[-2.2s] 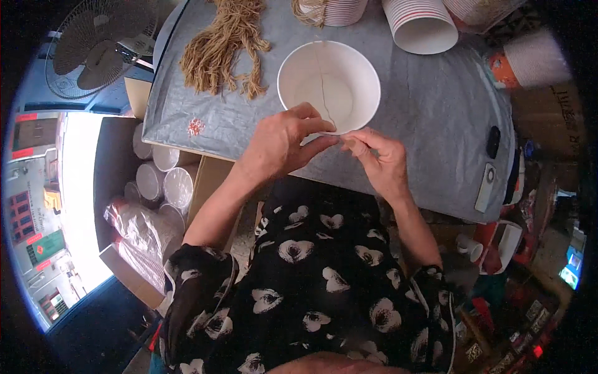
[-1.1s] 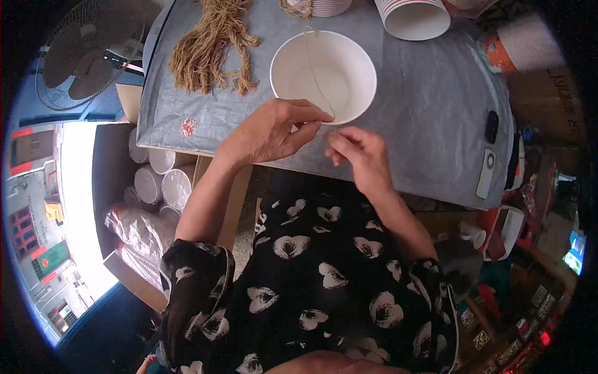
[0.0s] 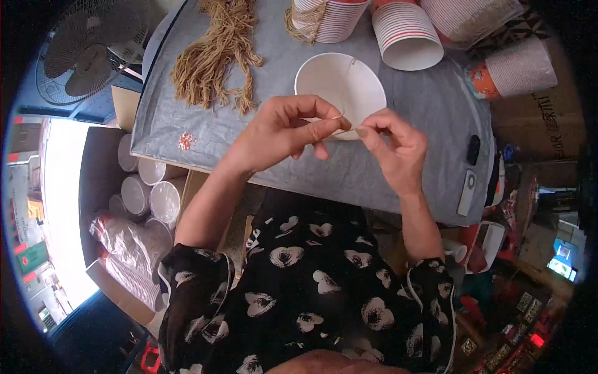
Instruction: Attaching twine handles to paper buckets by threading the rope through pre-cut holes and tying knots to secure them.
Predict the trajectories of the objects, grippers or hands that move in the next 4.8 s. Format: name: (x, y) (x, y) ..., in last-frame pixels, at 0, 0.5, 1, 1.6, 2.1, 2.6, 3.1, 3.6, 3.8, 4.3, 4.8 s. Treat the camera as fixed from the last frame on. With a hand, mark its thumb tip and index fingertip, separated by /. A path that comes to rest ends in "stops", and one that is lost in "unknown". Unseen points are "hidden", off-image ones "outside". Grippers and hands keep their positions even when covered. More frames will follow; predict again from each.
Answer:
orange printed paper bucket with white inside: (340, 92) (325, 102) (331, 102) (346, 101) (345, 101) (345, 102) (346, 103) (347, 102) (347, 102) (346, 103) (347, 106)
strand of jute twine: (342, 114) (342, 115) (351, 109) (357, 106) (353, 107) (348, 107) (349, 106) (351, 108) (352, 109) (351, 114) (355, 118)
left hand: (335, 124)/(338, 122) (333, 118)/(345, 133) (339, 112)/(347, 121) (346, 113)/(347, 112) (345, 113)/(345, 104) (340, 114)/(338, 107) (341, 115)/(337, 108) (340, 112)/(341, 108) (341, 114)/(342, 110) (344, 117)/(344, 114) (347, 123)/(348, 119)
right hand: (362, 128)/(362, 125) (350, 118)/(347, 112) (363, 104)/(364, 108) (363, 88)/(359, 94) (353, 98)/(354, 108) (350, 101)/(349, 110) (353, 98)/(350, 104) (353, 123)/(355, 112) (354, 121)/(356, 115) (356, 122)/(355, 117) (359, 119)/(356, 119)

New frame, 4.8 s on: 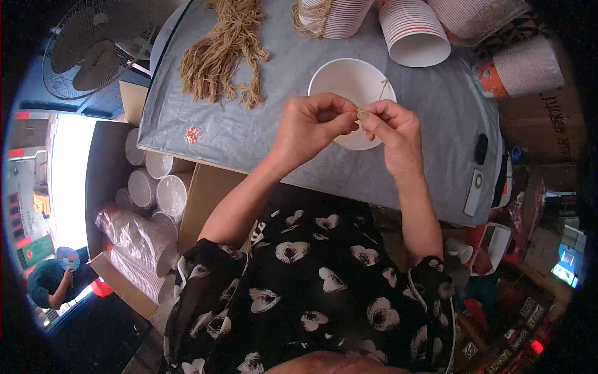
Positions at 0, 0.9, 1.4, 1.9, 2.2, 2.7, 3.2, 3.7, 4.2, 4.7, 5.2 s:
orange printed paper bucket with white inside: (352, 100) (352, 109) (352, 111) (353, 110) (353, 109) (353, 110) (352, 110) (354, 110) (354, 110) (355, 113) (359, 115)
left hand: (352, 117)/(353, 113) (350, 123)/(348, 118) (349, 120)/(347, 118) (351, 123)/(348, 109) (350, 120)/(349, 103) (350, 118)/(351, 111) (350, 120)/(351, 114) (350, 118)/(349, 117) (349, 117)/(353, 112) (354, 115)/(359, 109) (345, 120)/(342, 121)
right hand: (365, 113)/(361, 113) (359, 119)/(358, 119) (371, 111)/(361, 110) (360, 115)/(357, 117) (367, 112)/(364, 114) (367, 113)/(357, 109) (363, 115)/(357, 112) (364, 112)/(359, 112) (368, 107)/(364, 108) (374, 103)/(369, 104) (390, 98)/(385, 97)

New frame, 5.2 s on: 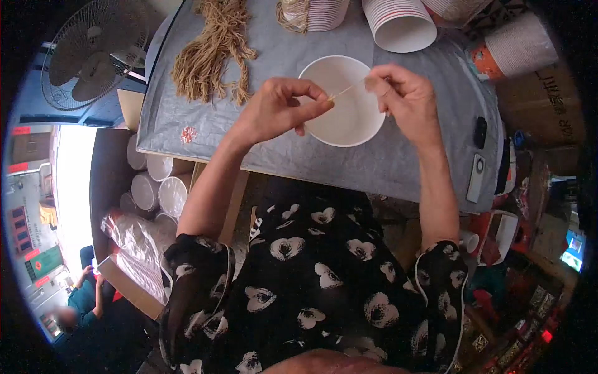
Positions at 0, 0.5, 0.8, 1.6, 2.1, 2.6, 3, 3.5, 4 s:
orange printed paper bucket with white inside: (342, 101) (338, 92) (348, 69) outside outside outside outside outside outside
strand of jute twine: (346, 90) (346, 82) (308, 58) outside outside (298, 1) (300, 6) (300, 9) (300, 12)
left hand: (328, 107)/(326, 108) (321, 124)/(319, 122) (289, 86)/(301, 89) outside outside outside outside outside outside
right hand: (372, 81)/(368, 81) (379, 28)/(369, 23) (413, 60)/(414, 22) unknown

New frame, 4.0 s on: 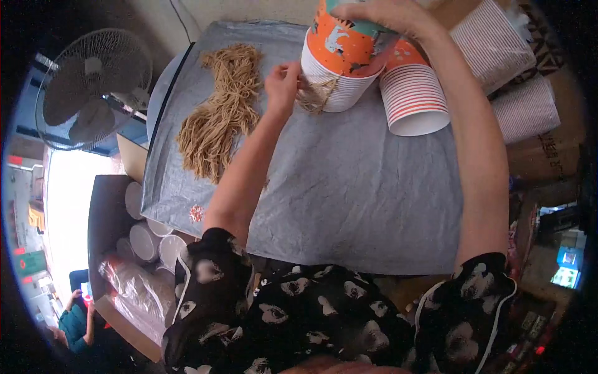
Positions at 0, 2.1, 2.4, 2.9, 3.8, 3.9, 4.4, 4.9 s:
orange printed paper bucket with white inside: (350, 39) (357, 51) stops
orange printed paper bucket with white inside: (420, 122) (420, 122) (420, 122) (422, 131) (343, 200) (348, 195) stops
left hand: (295, 63)/(296, 65) (304, 90)/(294, 81) (394, 120)/(389, 110) (397, 127)/(395, 117) (281, 230)/(281, 222) (260, 219)/(260, 212) (243, 164)/(238, 162) (243, 198)/(247, 199)
right hand: (336, 14)/outside (425, 149)/(428, 140) (438, 129)/(443, 123) (438, 131)/(438, 129) (400, 165)/(391, 160) (400, 181)/(392, 179) (321, 222)/(319, 217) (323, 225)/(321, 220)

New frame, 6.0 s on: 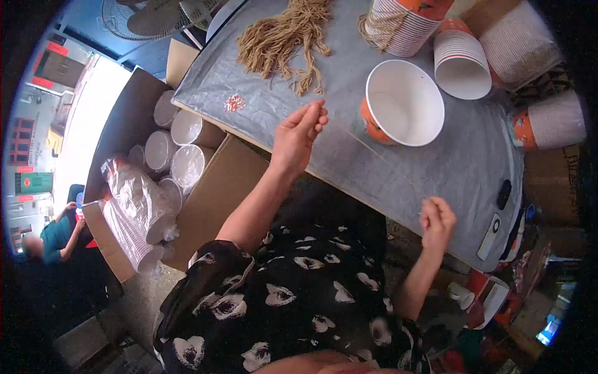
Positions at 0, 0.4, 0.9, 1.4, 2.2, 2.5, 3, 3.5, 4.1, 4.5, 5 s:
orange printed paper bucket with white inside: (403, 105) (403, 105) (403, 105) (403, 105) (395, 131) (396, 132) (398, 126) (389, 112) (384, 112) (383, 104) (384, 113)
strand of jute twine: (376, 154) (390, 157) (386, 166) (389, 166) (390, 169) (388, 168) (390, 168) (398, 161) (396, 160) (392, 167) (408, 177)
left hand: (313, 108)/(323, 104) (313, 104)/(320, 100) (365, 159)/(362, 157) (367, 164)/(368, 159) (357, 169)/(366, 164) (353, 168)/(365, 164) (360, 165)/(374, 160) (360, 157)/(384, 154) (359, 155)/(384, 148) (364, 136)/(387, 128) (406, 176)/(401, 181)
right hand: (427, 201)/(424, 200) (457, 215)/(454, 213) (418, 185)/(425, 166) (400, 175)/(397, 174) (402, 167)/(401, 169) (398, 167)/(399, 169) (396, 166)/(397, 168) (404, 166)/(403, 155) (384, 162)/(384, 160) (392, 190)/(394, 188) (416, 182)/(413, 182)

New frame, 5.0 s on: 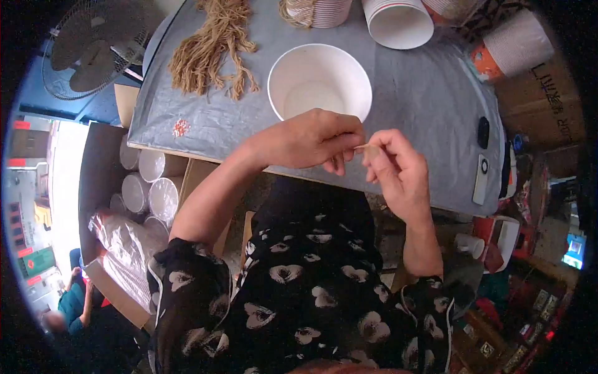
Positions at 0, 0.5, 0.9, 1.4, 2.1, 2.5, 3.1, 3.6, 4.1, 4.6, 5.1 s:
orange printed paper bucket with white inside: (320, 89) (314, 76) (314, 73) (313, 74) (314, 73) (314, 75) stops
strand of jute twine: (362, 147) (351, 128) (350, 126) (349, 128) (344, 128) (337, 129) (340, 122) (333, 119) (334, 120) (338, 129) (333, 131)
left hand: (359, 146)/(357, 153) (340, 124)/(338, 133) (337, 121)/(337, 130) (336, 122)/(336, 130) (330, 132)/(334, 125) (330, 132)/(329, 123) (325, 125)/(323, 120) (326, 120)/(326, 115) (327, 123)/(329, 120) (329, 133)/(331, 127) (326, 134)/(327, 131)
right hand: (371, 150)/(368, 150) (367, 123)/(361, 128) (366, 119)/(359, 128) (367, 122)/(359, 128) (349, 118)/(343, 124) (341, 122)/(339, 130) (357, 115)/(351, 116) (337, 131)/(341, 122) (336, 132)/(337, 130) (341, 129)/(338, 130) (341, 130)/(334, 129)

